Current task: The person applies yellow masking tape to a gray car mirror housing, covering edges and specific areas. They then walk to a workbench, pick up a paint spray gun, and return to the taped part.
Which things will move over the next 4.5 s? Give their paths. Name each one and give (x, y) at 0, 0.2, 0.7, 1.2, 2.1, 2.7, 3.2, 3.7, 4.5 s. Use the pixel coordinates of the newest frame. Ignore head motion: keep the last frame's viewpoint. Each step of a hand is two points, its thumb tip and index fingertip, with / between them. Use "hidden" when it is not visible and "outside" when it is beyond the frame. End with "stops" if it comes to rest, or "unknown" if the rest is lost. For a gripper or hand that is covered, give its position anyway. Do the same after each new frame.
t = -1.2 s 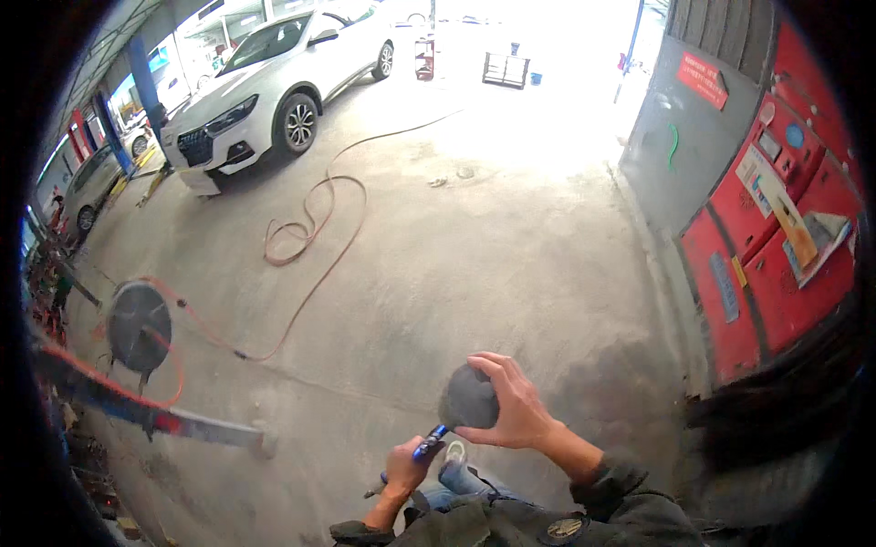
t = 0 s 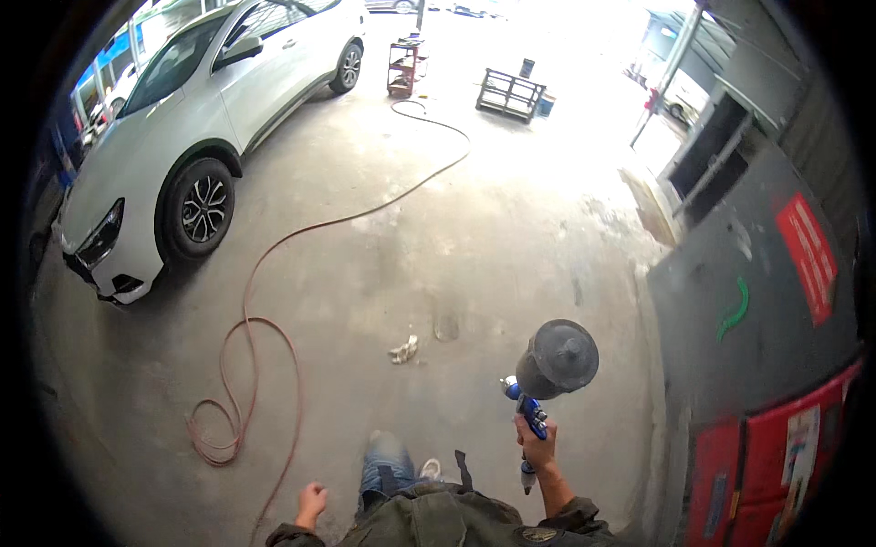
blue paint spray gun with gray cup: (542, 379) (507, 282) (490, 165) (461, 92) (468, 68) (472, 86) (470, 94) (501, 45) (531, 23)
red air hose: (294, 234) (294, 234) (294, 234) (294, 234) (294, 234) (294, 234) (399, 103) (449, 52) (481, 36)
left hand: (323, 492)/(320, 490) (304, 474)/(305, 476) (339, 186)/(341, 186) (359, 189)/(358, 193) (387, 80)/(391, 81) (413, 108)/(413, 109) (419, 114)/(419, 115) (461, 56)/(463, 58) (502, 36)/(504, 39)
right hand: (513, 418)/(514, 426) (486, 317)/(488, 325) (474, 180)/(475, 186) (454, 96)/(457, 99) (462, 70)/(463, 70) (462, 88)/(462, 88) (460, 95)/(459, 94) (490, 49)/(487, 48) (529, 25)/(526, 27)

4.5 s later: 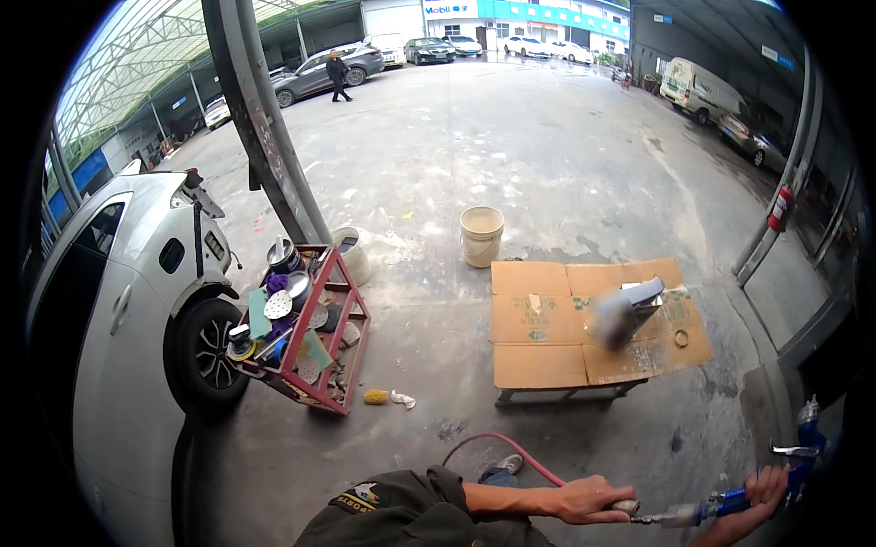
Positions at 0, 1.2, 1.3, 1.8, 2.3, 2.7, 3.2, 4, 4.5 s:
blue paint spray gun with gray cup: (802, 458) hidden hidden (753, 355) (740, 344) (747, 352) (742, 353) (701, 314) (708, 329)
red air hose: (500, 436) (679, 384) (661, 392) hidden hidden hidden hidden (705, 426) (707, 426)
left hand: (623, 518)/(628, 504) (762, 432)/(749, 448) (755, 432)/(741, 446) (718, 408)/(712, 401) (712, 407)/(701, 412) (714, 411)/(703, 415) (712, 408)/(698, 415) (695, 401)/(685, 404) (697, 407)/(689, 406)

